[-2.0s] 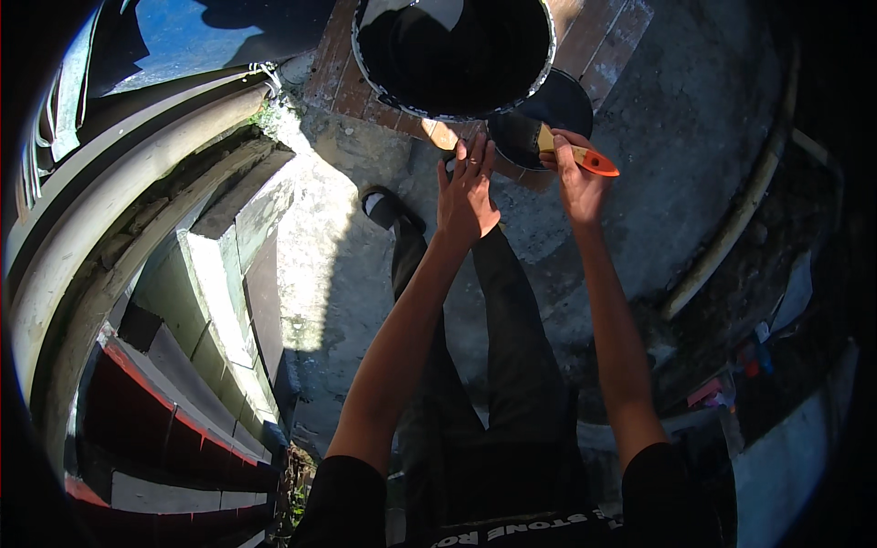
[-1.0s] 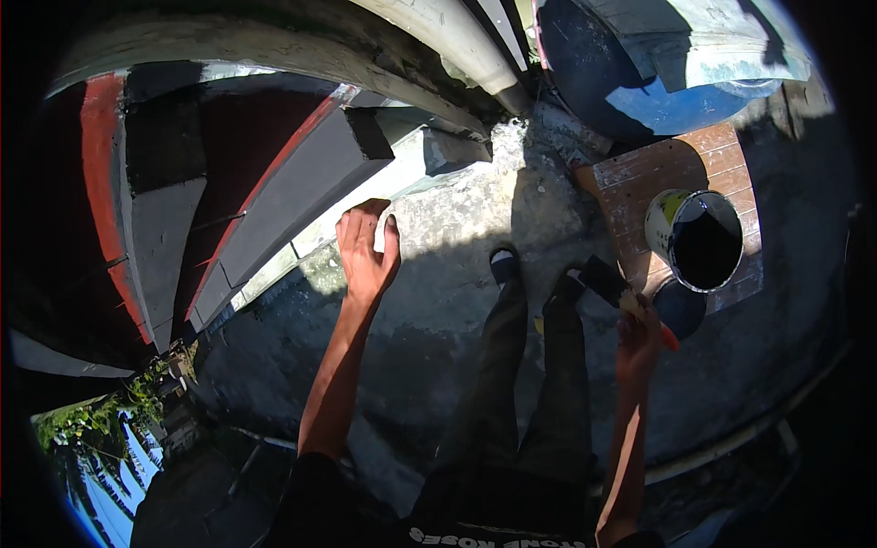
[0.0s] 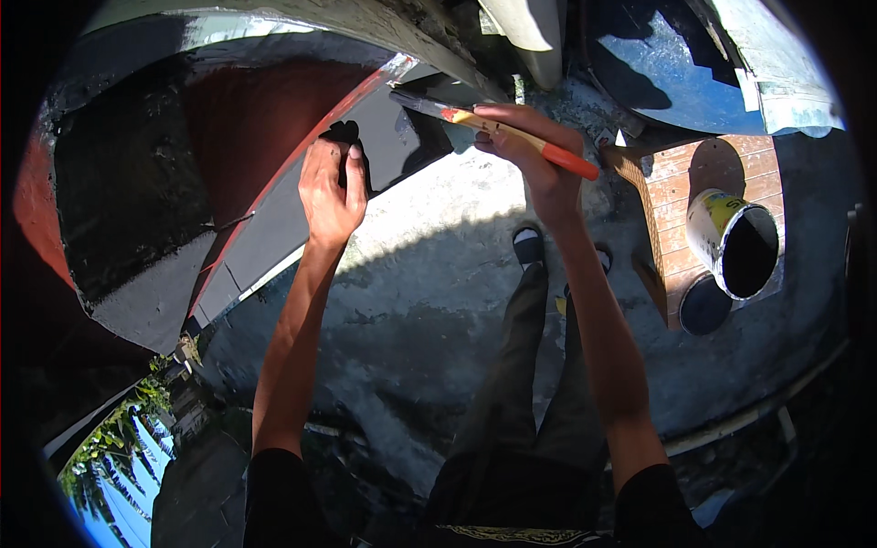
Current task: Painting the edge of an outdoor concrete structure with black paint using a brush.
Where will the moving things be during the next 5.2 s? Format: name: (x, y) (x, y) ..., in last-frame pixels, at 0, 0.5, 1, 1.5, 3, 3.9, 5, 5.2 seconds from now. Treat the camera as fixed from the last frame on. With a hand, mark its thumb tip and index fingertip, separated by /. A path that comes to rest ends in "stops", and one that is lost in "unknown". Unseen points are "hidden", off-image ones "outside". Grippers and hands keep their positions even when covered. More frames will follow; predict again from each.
paintbrush with orange-tipped wooden handle: (491, 129) (516, 174) (543, 170) (529, 158) (517, 92) (511, 90) (534, 78) (501, 99)
left hand: (353, 153)/(350, 155) (351, 152)/(349, 157) (350, 150)/(347, 156) (350, 151)/(346, 157) (351, 153)/(347, 160) (409, 237)/(362, 179) stops
right hand: (516, 143)/(498, 121) (523, 169)/(505, 152) (556, 181)/(534, 163) (561, 160)/(531, 143) (540, 76)/(518, 75) (528, 72)/(516, 73) (546, 96)/(529, 75) (526, 108)/(503, 84)

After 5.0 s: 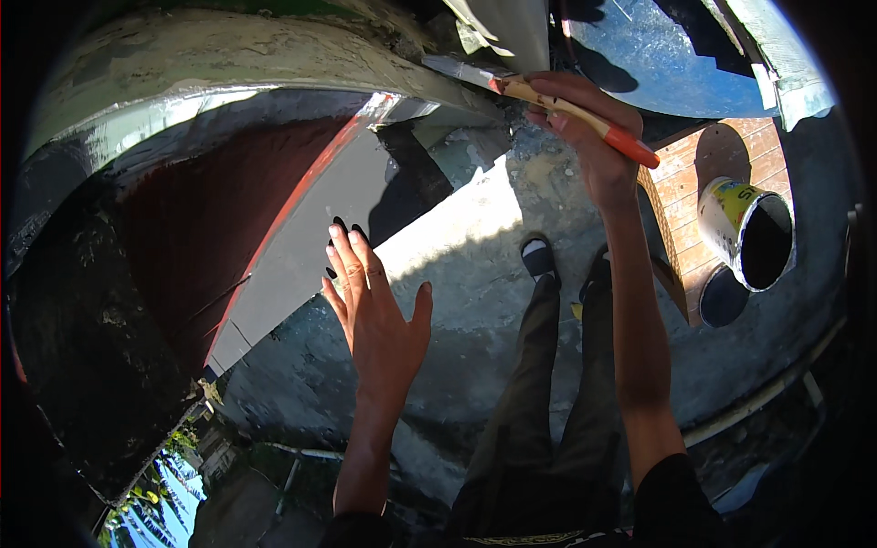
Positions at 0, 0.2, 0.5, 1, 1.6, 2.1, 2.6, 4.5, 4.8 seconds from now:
paintbrush with orange-tipped wooden handle: (534, 99) (499, 127) (516, 129) (506, 121) (511, 130) (500, 141) (504, 165) (773, 372) (793, 317)
right hand: (551, 119)/(528, 95) (529, 134)/(499, 108) (543, 138)/(514, 110) (535, 130)/(510, 109) (534, 139)/(506, 111) (523, 165)/(499, 138) (545, 181)/(509, 159) (781, 394)/(781, 381) (799, 331)/(795, 321)

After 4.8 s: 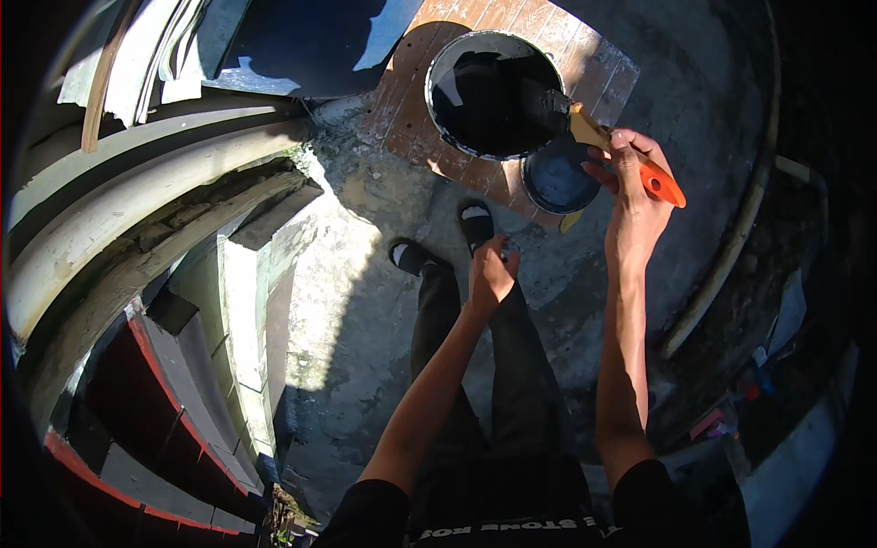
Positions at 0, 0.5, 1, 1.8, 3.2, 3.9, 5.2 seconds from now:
paintbrush with orange-tipped wooden handle: (598, 134) (505, 83) (485, 117) (576, 139) (542, 168) (579, 225) (572, 208)
left hand: (512, 251)/(506, 236) (537, 209)/(530, 207) (538, 204)/(533, 205) (536, 204)/(541, 196) (527, 208)/(535, 195) (526, 214)/(539, 201) (549, 207)/(541, 201)
right hand: (624, 141)/(612, 134) (518, 88)/(505, 73) (498, 125)/(485, 116) (605, 164)/(598, 144) (560, 213)/(564, 175) (595, 266)/(597, 239) (593, 220)/(590, 198)

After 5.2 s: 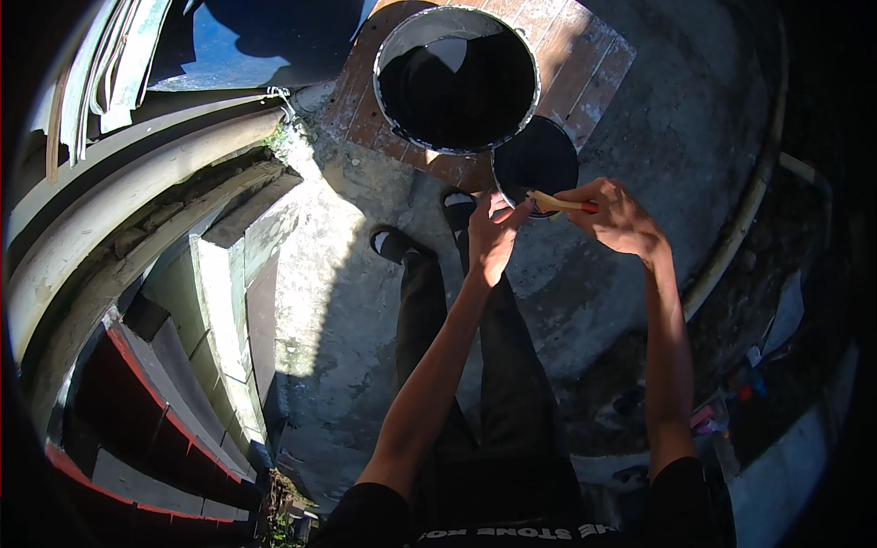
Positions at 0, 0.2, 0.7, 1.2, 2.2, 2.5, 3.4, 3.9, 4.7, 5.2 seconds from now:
paintbrush with orange-tipped wooden handle: (551, 204) (550, 202) (571, 223) (555, 227) (563, 203) (568, 228) (440, 304) (230, 373) (147, 366) (165, 410)
left hand: (526, 202)/(519, 194) (515, 197)/(514, 193) (505, 202)/(508, 191) (517, 203)/(509, 190) (491, 180)/(507, 181) (466, 207)/(470, 197) (416, 412)/(417, 404) (347, 414)/(347, 405) (392, 404)/(393, 397) (313, 419)/(317, 410)
right hand: (575, 219)/(571, 194) (576, 223)/(575, 199) (587, 250)/(587, 228) (569, 248)/(568, 233) (591, 210)/(587, 230) (592, 244)/(571, 245) (465, 326)/(462, 299) (241, 383)/(239, 375) (148, 376)/(148, 359) (162, 415)/(165, 404)

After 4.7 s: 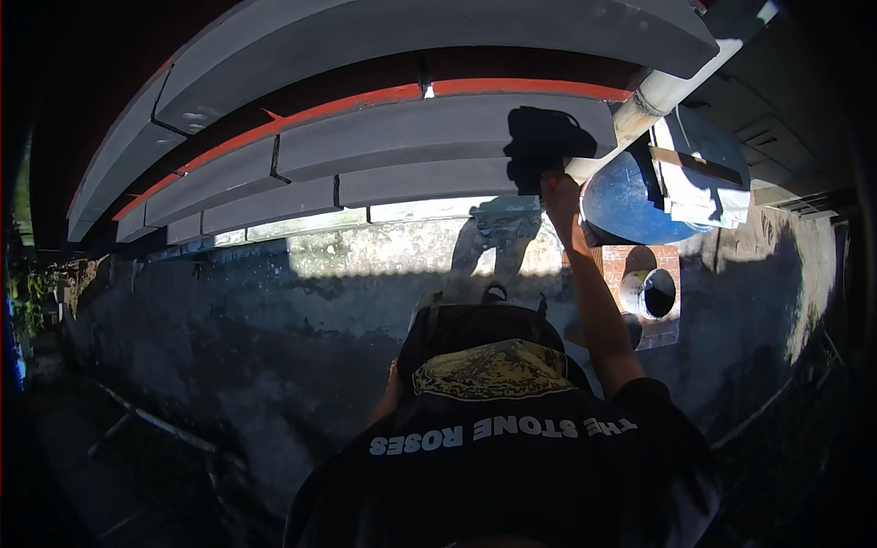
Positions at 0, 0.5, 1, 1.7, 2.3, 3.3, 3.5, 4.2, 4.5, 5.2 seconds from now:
paintbrush with orange-tipped wooden handle: (551, 179) (506, 179) (470, 183) (479, 176) (599, 173) (570, 166) (493, 169) (484, 166) (573, 168) (546, 173)
left hand: (411, 365)/(408, 363) (377, 303)/(377, 303) (388, 329)/(390, 329) (398, 316)/(397, 313) (408, 313)/(404, 310) (412, 320)/(406, 318) (413, 322)/(408, 322) (413, 340)/(414, 337) (415, 333)/(412, 331) (413, 344)/(409, 344)
right hand: (542, 176)/(548, 177) (499, 174)/(505, 178) (468, 183)/(473, 180) (480, 179)/(486, 179) (595, 164)/(596, 173) (569, 160)/(573, 160) (490, 171)/(495, 167) (485, 171)/(488, 160) (561, 160)/(564, 161) (542, 174)/(539, 169)

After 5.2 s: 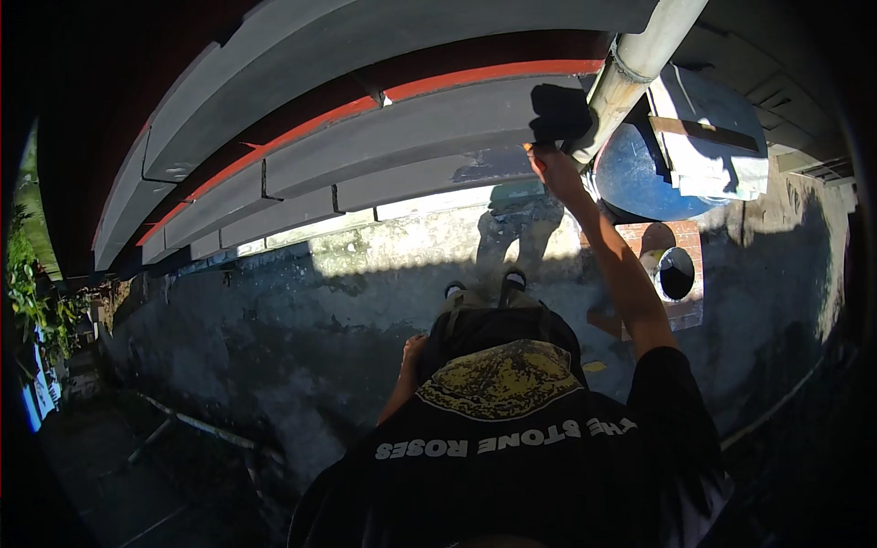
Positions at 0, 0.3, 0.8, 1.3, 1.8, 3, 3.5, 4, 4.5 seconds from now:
paintbrush with orange-tipped wooden handle: (534, 158) (503, 167) (564, 164) (514, 177) (634, 309) (628, 315) (643, 329) (633, 329) (629, 341)
left hand: (428, 336)/(425, 336) (429, 334)/(426, 332) (430, 344)/(430, 343) (408, 317)/(407, 316) (407, 320)/(407, 323) (410, 374)/(406, 368) (414, 379)/(410, 373) (412, 383)/(407, 378) (419, 384)/(415, 380)
right hand: (530, 160)/(527, 154) (505, 170)/(499, 160) (555, 159)/(556, 164) (510, 175)/(513, 173) (634, 309)/(637, 307) (623, 318)/(627, 312) (643, 333)/(643, 330) (635, 332)/(635, 332) (631, 344)/(631, 344)

